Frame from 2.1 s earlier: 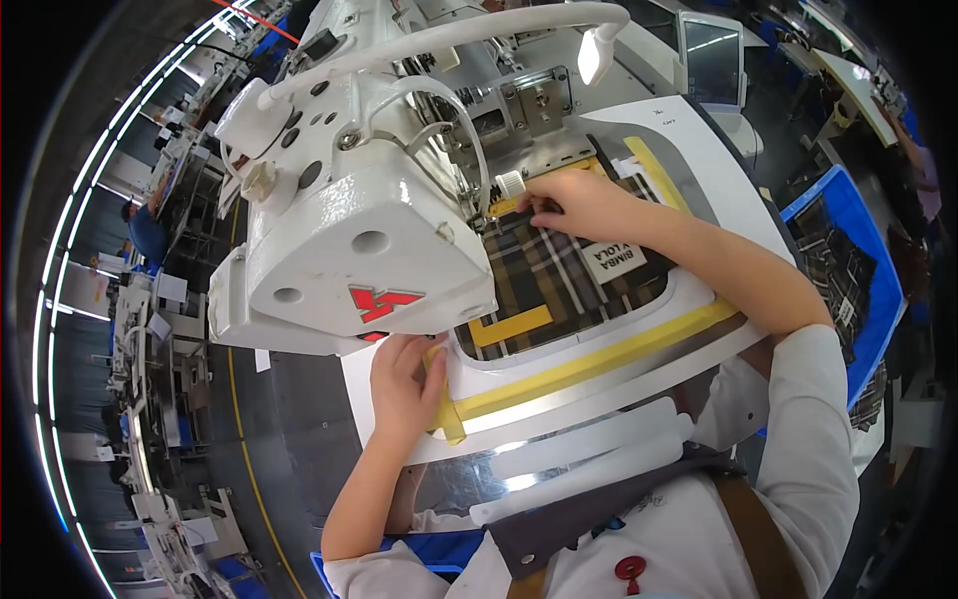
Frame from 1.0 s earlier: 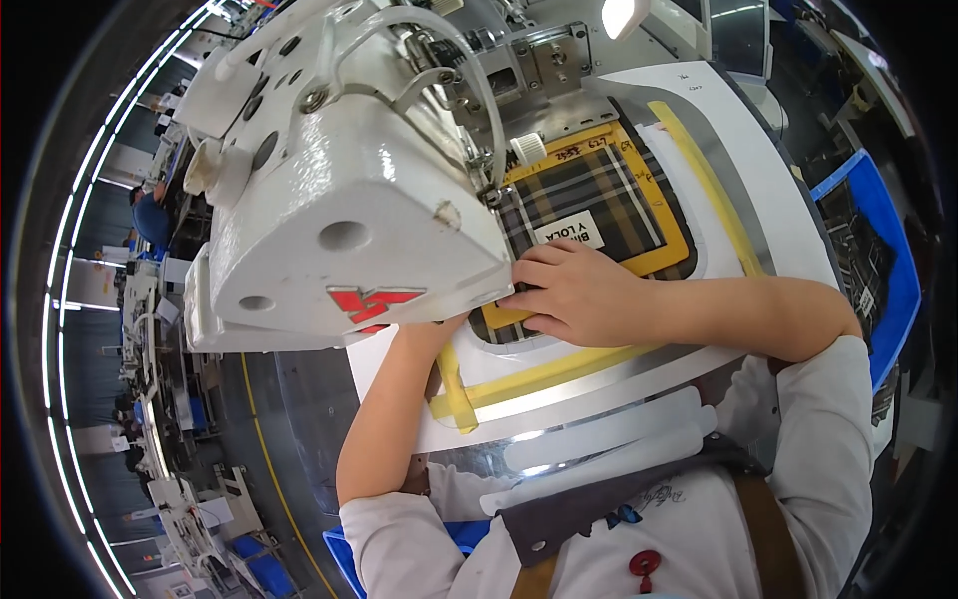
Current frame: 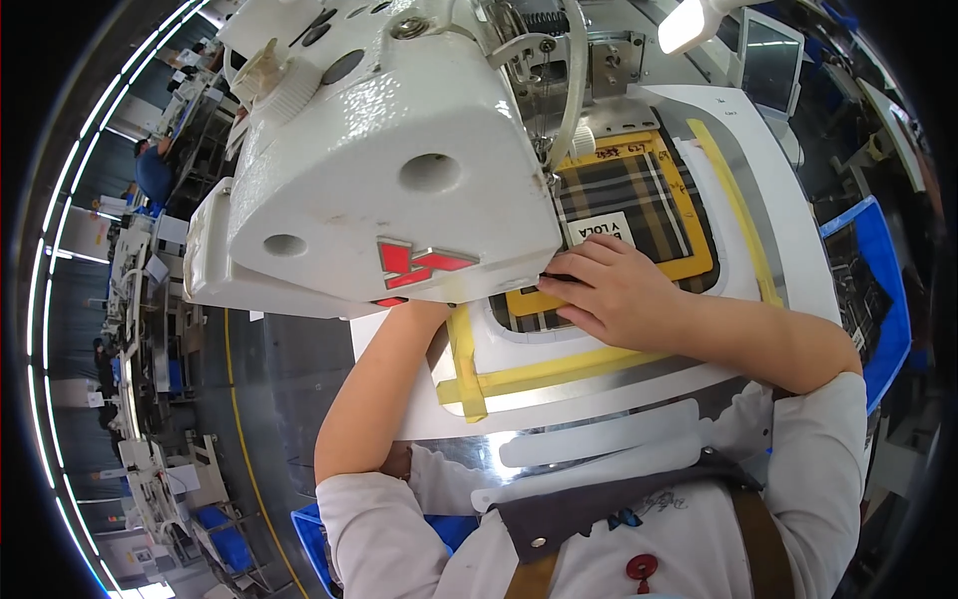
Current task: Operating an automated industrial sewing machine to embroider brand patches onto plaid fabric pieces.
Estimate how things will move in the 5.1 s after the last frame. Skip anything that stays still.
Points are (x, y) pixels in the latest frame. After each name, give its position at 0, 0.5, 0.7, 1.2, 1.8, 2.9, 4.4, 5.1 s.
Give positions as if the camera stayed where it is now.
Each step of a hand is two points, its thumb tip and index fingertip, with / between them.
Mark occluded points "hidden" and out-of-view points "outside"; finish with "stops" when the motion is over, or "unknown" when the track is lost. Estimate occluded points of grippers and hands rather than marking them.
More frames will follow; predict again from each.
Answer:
plaid fabric piece with brand label: (614, 225) (596, 220) (585, 218) (588, 209) (594, 250) (597, 225) (588, 237) (585, 241)
left hand: (508, 238)/(509, 211) (482, 223)/(486, 213) (472, 222)/(477, 214) (477, 219)/(485, 212) (457, 244)/(475, 220) (583, 284)/(594, 236) (548, 286)/(551, 233) (534, 288)/(542, 238)
right hand: (567, 314)/(545, 287) (556, 309)/(540, 283) (546, 309)/(531, 282) (542, 311)/(529, 287) (539, 246)/(522, 215) (655, 191)/(644, 164) (666, 203)/(662, 185) (661, 214)/(659, 197)

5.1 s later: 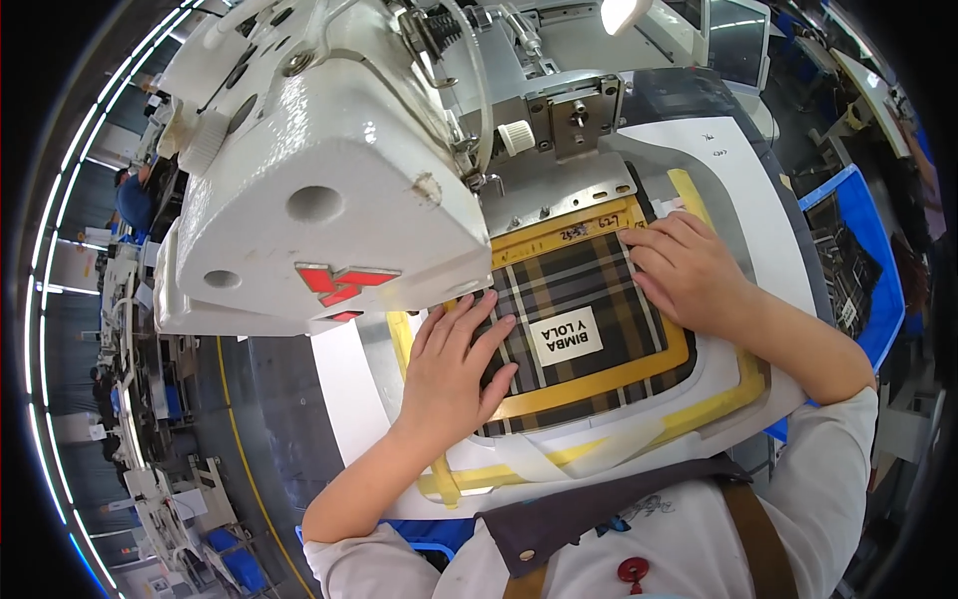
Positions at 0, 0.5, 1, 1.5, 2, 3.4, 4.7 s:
plaid fabric piece with brand label: (554, 317) (543, 319) (523, 330) (505, 333) (497, 329) (485, 306) (472, 298)
thin white padding sheet: (584, 457) (584, 457) (584, 457) (584, 457) (584, 457) (584, 457) (590, 383)
left hand: (504, 368)/(507, 319) (539, 352)/(527, 305) (571, 338)/(566, 287) (560, 334)/(559, 285) (558, 329)/(556, 282) (542, 343)/(543, 303) (596, 452)/(615, 372)
right hand: (641, 276)/(639, 258) (634, 281)/(627, 260) (622, 290)/(610, 267) (604, 293)/(589, 273) (619, 359)/(602, 342) (596, 305)/(575, 289) (576, 267)/(574, 257)

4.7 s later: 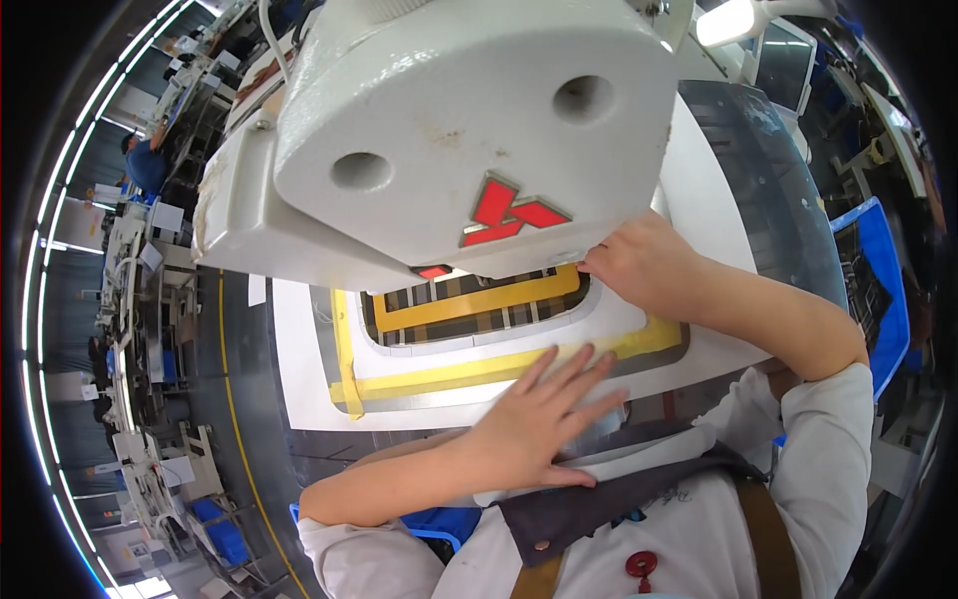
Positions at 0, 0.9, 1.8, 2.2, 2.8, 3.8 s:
plaid fabric piece with brand label: (476, 292) (537, 222) (547, 414) (326, 572) stops
thin white padding sheet: (591, 397) (596, 428) (609, 438) (617, 443) (556, 514) (542, 231)
left hand: (588, 474)/(621, 390) (501, 448)/(544, 436) (444, 445)/(463, 388) (230, 512)/(216, 503) (571, 549)/(617, 425) (504, 381)/(489, 305)
right hand: (591, 269)/(590, 258) (682, 259)/(681, 238) (835, 324)/(871, 291) (721, 422)/(720, 397) (634, 488)/(619, 493) (605, 251)/(630, 241)

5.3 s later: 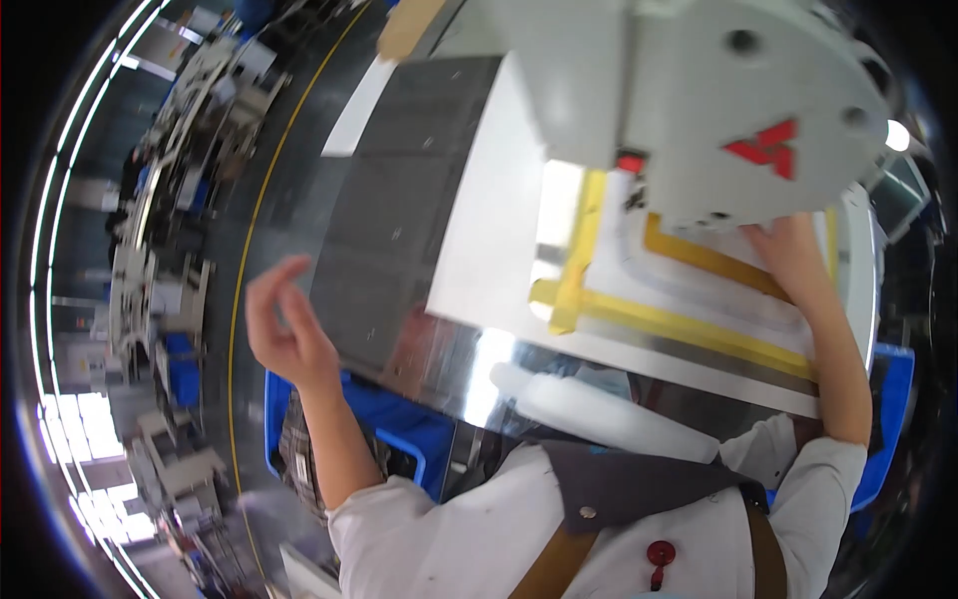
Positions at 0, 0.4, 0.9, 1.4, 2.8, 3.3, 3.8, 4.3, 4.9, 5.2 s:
plain plaid fabric panel: hidden (391, 375) (404, 370) (305, 290) (665, 270) (678, 269) (678, 224) (723, 222) (710, 212) (710, 212)
plaid fabric piece with brand label: hidden hidden hidden hidden hidden hidden hidden hidden (856, 450) (806, 441)
left hand: (290, 280)/(292, 263) (440, 344)/(434, 336) (463, 350)/(459, 345) (298, 267)/(319, 265) (548, 172)/(554, 156) (546, 177)/(550, 159) (527, 189)/(528, 170) (612, 341)/(639, 292) (583, 310)/(604, 276) (587, 298)/(607, 271)
right hand: (745, 219)/(744, 200) (727, 344)/(724, 329) (715, 342)/(711, 334) (639, 330)/(620, 317) (770, 346)/(763, 325) (790, 225)/(796, 224) (803, 283)/(811, 275) (754, 363)/(763, 339) (800, 344)/(805, 330) (819, 426)/(827, 425)

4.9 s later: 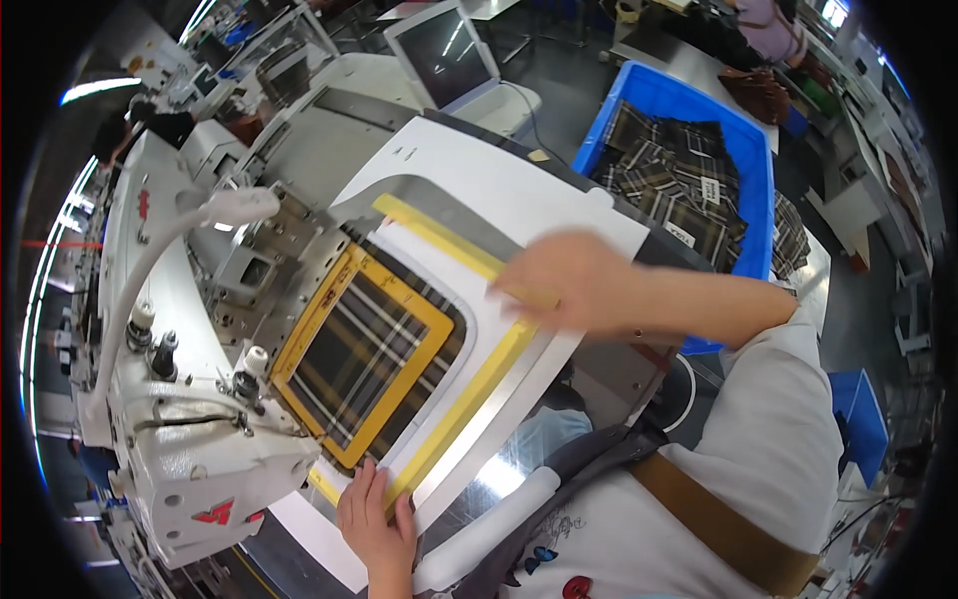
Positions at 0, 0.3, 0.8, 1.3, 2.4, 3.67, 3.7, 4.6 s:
plain plaid fabric panel: (367, 356) (367, 356) (367, 356) (367, 356) (367, 356) (367, 356) (367, 356) (450, 406)
plaid fabric piece with brand label: (681, 232) (681, 236) (611, 169) (378, 356) (367, 354) (360, 363) (357, 364) (371, 359)
left hand: (402, 495)/(380, 474) (395, 489)/(380, 467) (409, 490)/(388, 469) (329, 458)/(323, 446) (330, 403)/(317, 381) (313, 390)/(315, 380) (311, 393)/(313, 382) (313, 405)/(305, 393)
right hand: (515, 305)/(506, 290) (672, 216)/(677, 201) (638, 99)/(610, 102) (330, 344)/(331, 332) (398, 433)/(374, 427) (371, 406)/(352, 396) (365, 398)/(344, 388) (349, 385)/(331, 383)

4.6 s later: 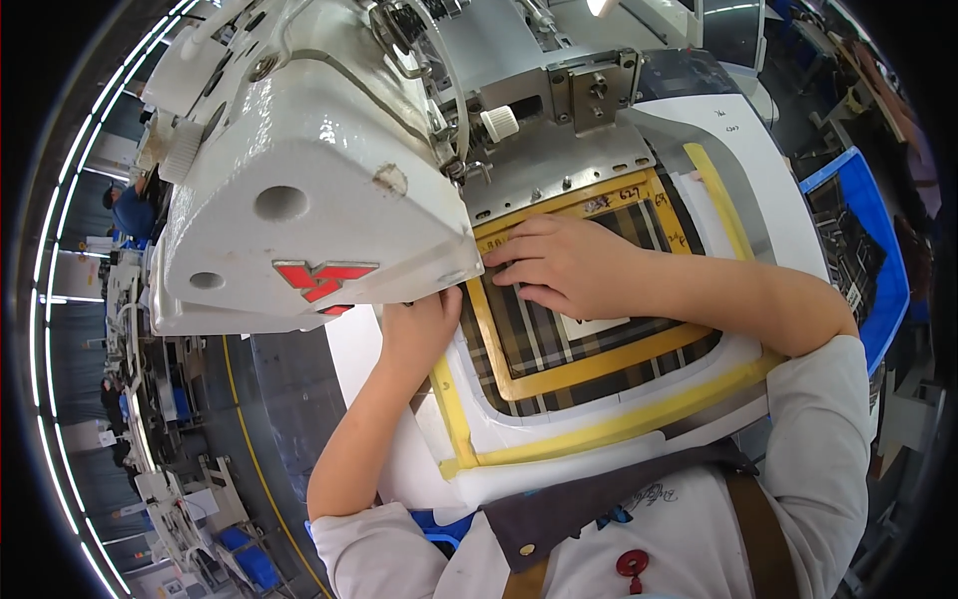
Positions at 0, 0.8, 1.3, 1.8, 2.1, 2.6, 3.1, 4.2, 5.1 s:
plain plaid fabric panel: (606, 382) (614, 384) (615, 382) (609, 385) (604, 389) (605, 385) (592, 386) (625, 365) (599, 296)
plaid fabric piece with brand label: (584, 297) (587, 288) (585, 287) (580, 292) (579, 289) (572, 294) (563, 298) (557, 296) (549, 267)
left hand: (449, 282)/(447, 263) (537, 343)/(538, 292) (524, 339)/(531, 291) (534, 336)/(539, 293) (524, 340)/(527, 295) (594, 317)/(589, 272) (608, 305)/(606, 260) (614, 365)/(621, 327) (598, 304)/(597, 267)
right hand: (524, 296)/(502, 280) (655, 275)/(648, 229) (652, 266)/(644, 226) (662, 269)/(650, 230) (650, 278)/(644, 235) (644, 280)/(634, 242) (639, 291)/(626, 253) (668, 341)/(648, 323) (651, 272)/(633, 253)

